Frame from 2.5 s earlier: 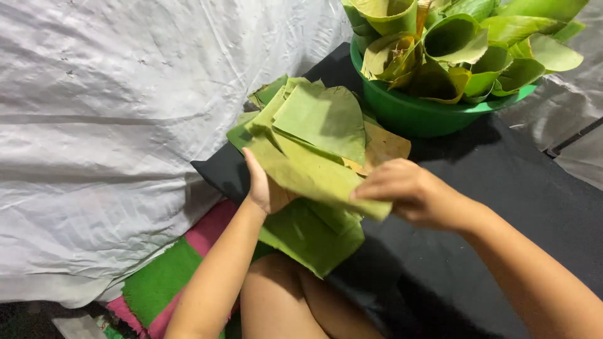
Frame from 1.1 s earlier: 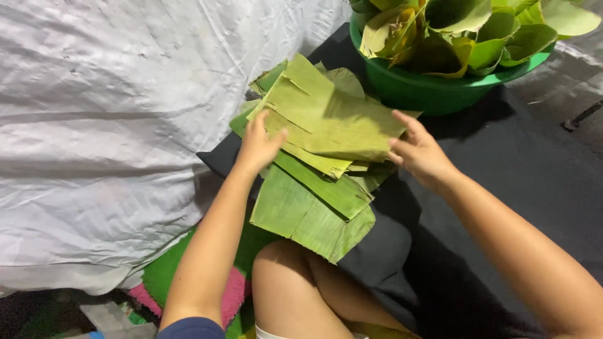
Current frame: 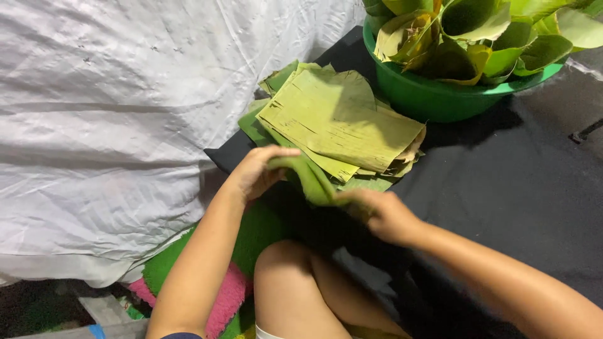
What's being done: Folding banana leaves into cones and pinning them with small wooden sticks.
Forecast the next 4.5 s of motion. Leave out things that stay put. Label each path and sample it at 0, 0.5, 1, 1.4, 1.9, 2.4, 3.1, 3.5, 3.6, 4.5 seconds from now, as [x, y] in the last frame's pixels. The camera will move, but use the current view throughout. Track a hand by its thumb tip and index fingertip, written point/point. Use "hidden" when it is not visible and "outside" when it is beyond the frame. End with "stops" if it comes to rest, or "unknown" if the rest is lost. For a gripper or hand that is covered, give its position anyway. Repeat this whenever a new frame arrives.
broad green banana leaf sheet: [316, 181] [367, 109] [346, 122] [346, 122] [346, 122] [346, 122] [346, 122] [387, 116] [381, 114] [372, 115]
small olive banana leaf sheet: hidden hidden hidden hidden [355, 163] [386, 145] [316, 94] [318, 86] [318, 83] [328, 80]
stack of banana leaf sheets: [330, 137] [330, 137] [330, 137] [330, 137] [330, 137] [330, 137] [330, 137] [348, 124] [343, 119] [337, 115]
glossy green banana leaf with pale underside: hidden hidden hidden hidden hidden hidden hidden [312, 169] [312, 169] [294, 157]
left hand: [287, 152]/[294, 148] [324, 202]/[331, 159] [311, 167]/[322, 153] [325, 202]/[328, 183] [324, 174]/[335, 158] [349, 158]/[344, 131] [323, 200]/[323, 154] [315, 152]/[309, 128] [301, 141]/[289, 118] [289, 154]/[264, 142]
right hand: [371, 218]/[335, 196] [389, 150]/[403, 140] [359, 189]/[361, 167] [360, 193]/[369, 186] [372, 158]/[368, 154] [442, 105]/[435, 99] [365, 195]/[362, 162] [381, 153]/[379, 143] [384, 150]/[383, 138] [365, 159]/[359, 156]

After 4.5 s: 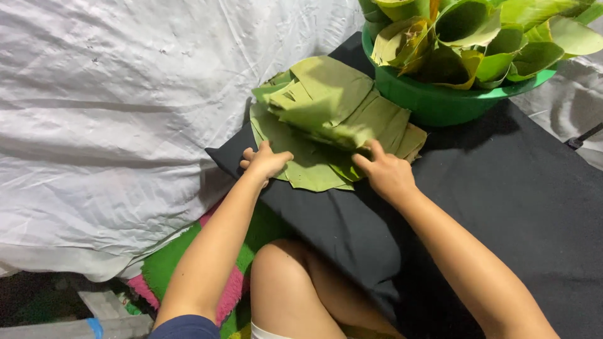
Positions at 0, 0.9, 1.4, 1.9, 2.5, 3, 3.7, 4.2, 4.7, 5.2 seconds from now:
broad green banana leaf sheet: [369, 118] [365, 127] [364, 150] stops
small olive banana leaf sheet: [330, 87] [332, 89] [338, 111] stops
stack of banana leaf sheets: [337, 118] [336, 125] [371, 161] stops
glossy green banana leaf with pale underside: [297, 160] [296, 159] [287, 152] [407, 173] [537, 284] [523, 290] [535, 276] [534, 284] [557, 291] [556, 293]
white checkered cloth: hidden hidden hidden outside outside outside [544, 285] [524, 269] [568, 277] [542, 265]
left hand: [292, 157]/[268, 145] [281, 160]/[250, 148] [275, 150]/[237, 127] [434, 284]/[455, 238] [533, 318]/[543, 324] [492, 237]/[497, 227] [472, 216]/[464, 215] [463, 223]/[473, 220] [488, 246]/[503, 229] [484, 273]/[481, 219]
right hand: [365, 162]/[360, 159] [345, 160]/[342, 163] [344, 180]/[332, 179] [532, 215]/[520, 183] outside outside [542, 303]/[555, 317] [468, 265]/[481, 233] [519, 270]/[535, 241] [489, 259]/[493, 230]

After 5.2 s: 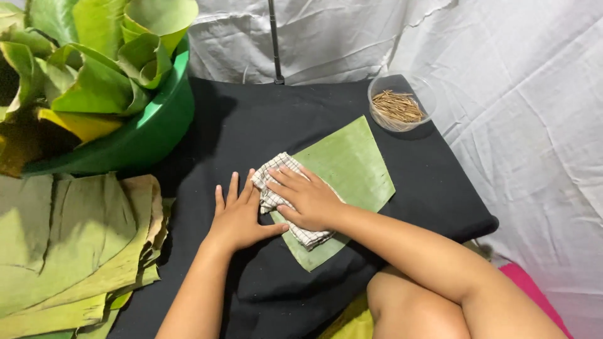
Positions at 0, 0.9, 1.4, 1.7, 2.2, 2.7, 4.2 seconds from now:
glossy green banana leaf with pale underside: [334, 186] [318, 198] [318, 198] [318, 198] [327, 197] [328, 155] [352, 190]
white checkered cloth: [292, 200] [327, 183] [320, 211] [386, 174] [448, 164] [448, 164] [420, 154]
left hand: [288, 225]/[256, 182] [278, 233]/[251, 183] [275, 234]/[251, 184] [275, 235]/[250, 183] [315, 269]/[309, 204] [276, 191]/[267, 169] [315, 239]/[279, 187]
right hand: [282, 210]/[267, 185] [316, 191]/[310, 162] [312, 223]/[295, 197] [390, 167]/[372, 154] [391, 189]/[375, 183] [392, 129]/[391, 118] [427, 117]/[425, 106]

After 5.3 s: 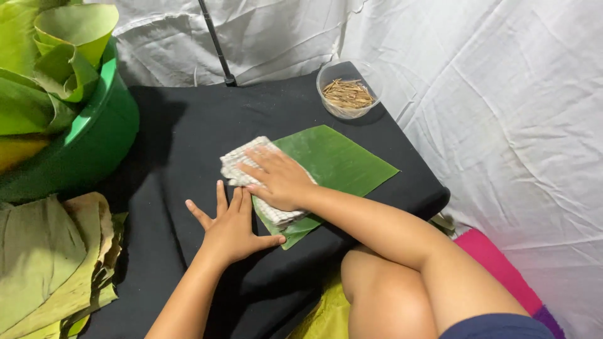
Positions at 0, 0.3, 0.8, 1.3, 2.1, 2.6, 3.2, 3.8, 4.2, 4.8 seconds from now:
glossy green banana leaf with pale underside: [322, 174] [322, 174] [322, 174] [322, 174] [294, 176] [279, 155] [268, 177] [279, 176] [285, 199] [292, 195]
white checkered cloth: [264, 181] [331, 162] [334, 180] [403, 146] [390, 166] stops
left hand: [284, 237]/[244, 192] [282, 237]/[242, 189] [281, 245]/[241, 189] [282, 252]/[274, 195] [253, 192]/[253, 190] [211, 185]/[218, 177] [240, 195]/[228, 187] [247, 199]/[246, 181] [245, 217]/[258, 176] [263, 210]/[259, 187]
right hand: [251, 189]/[240, 165] [315, 163]/[315, 138] [323, 185]/[311, 159] [392, 155]/[373, 137] [358, 191]/[346, 148] [358, 129]/[356, 121] [334, 170]/[333, 160] [332, 113]/[308, 157] [278, 171]/[287, 185] [291, 172]/[292, 165]

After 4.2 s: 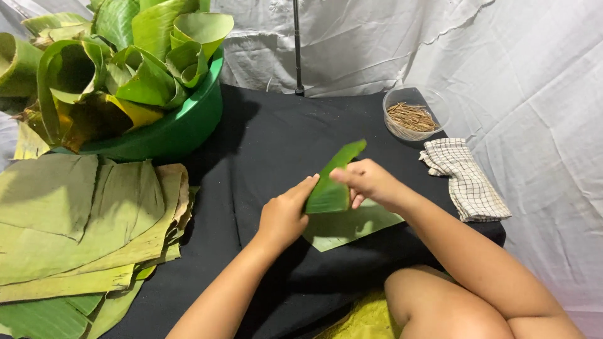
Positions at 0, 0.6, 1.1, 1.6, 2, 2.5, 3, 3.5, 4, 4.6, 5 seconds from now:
glossy green banana leaf with pale underside: [341, 198] [351, 194] [342, 179] [351, 204] [340, 183] [322, 200] [346, 193] [350, 194] [342, 201] [348, 194] [361, 186]
left hand: [298, 210]/[316, 175] [316, 206]/[314, 186] [334, 230]/[318, 156] [326, 233]/[328, 209] [319, 196]/[325, 208] [302, 176]/[332, 196] [328, 230]/[333, 207] [331, 216]/[330, 201] [321, 194]/[338, 202] [326, 218]/[338, 209] [330, 212]/[339, 205]
right hand: [336, 172]/[339, 188] [349, 175]/[351, 169] [344, 215]/[341, 213] [379, 204]/[364, 218] [375, 199]/[369, 135] [336, 217]/[318, 186] [350, 202]/[335, 158] [350, 184]/[343, 146] [345, 225]/[324, 160] [354, 210]/[331, 161] [365, 174]/[359, 128]

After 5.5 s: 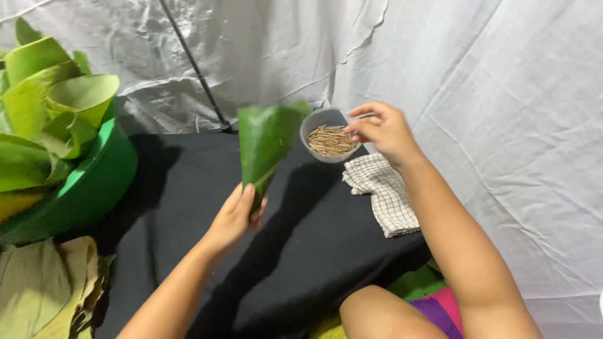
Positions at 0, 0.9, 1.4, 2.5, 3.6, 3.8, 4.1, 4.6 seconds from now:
glossy green banana leaf with pale underside: [264, 146] [267, 125] [278, 124] [288, 121] [297, 118] [295, 117] [293, 116] [342, 120]
small wooden stick: hidden hidden [334, 140] [311, 150] [312, 159] [309, 159] [305, 157] hidden
left hand: [247, 182]/[265, 190] [294, 158]/[295, 155] [301, 163]/[301, 158] [306, 164]/[298, 151] [309, 167]/[304, 152] [308, 167]/[304, 152] [305, 163]/[302, 147] [300, 163]/[303, 158]
right hand: [351, 122]/[352, 112] [345, 157]/[340, 151] [338, 140]/[335, 137] [314, 146]/[317, 139] [316, 156]/[316, 153] [312, 158]/[312, 153] [317, 144]/[318, 130] [343, 130]/[367, 107]

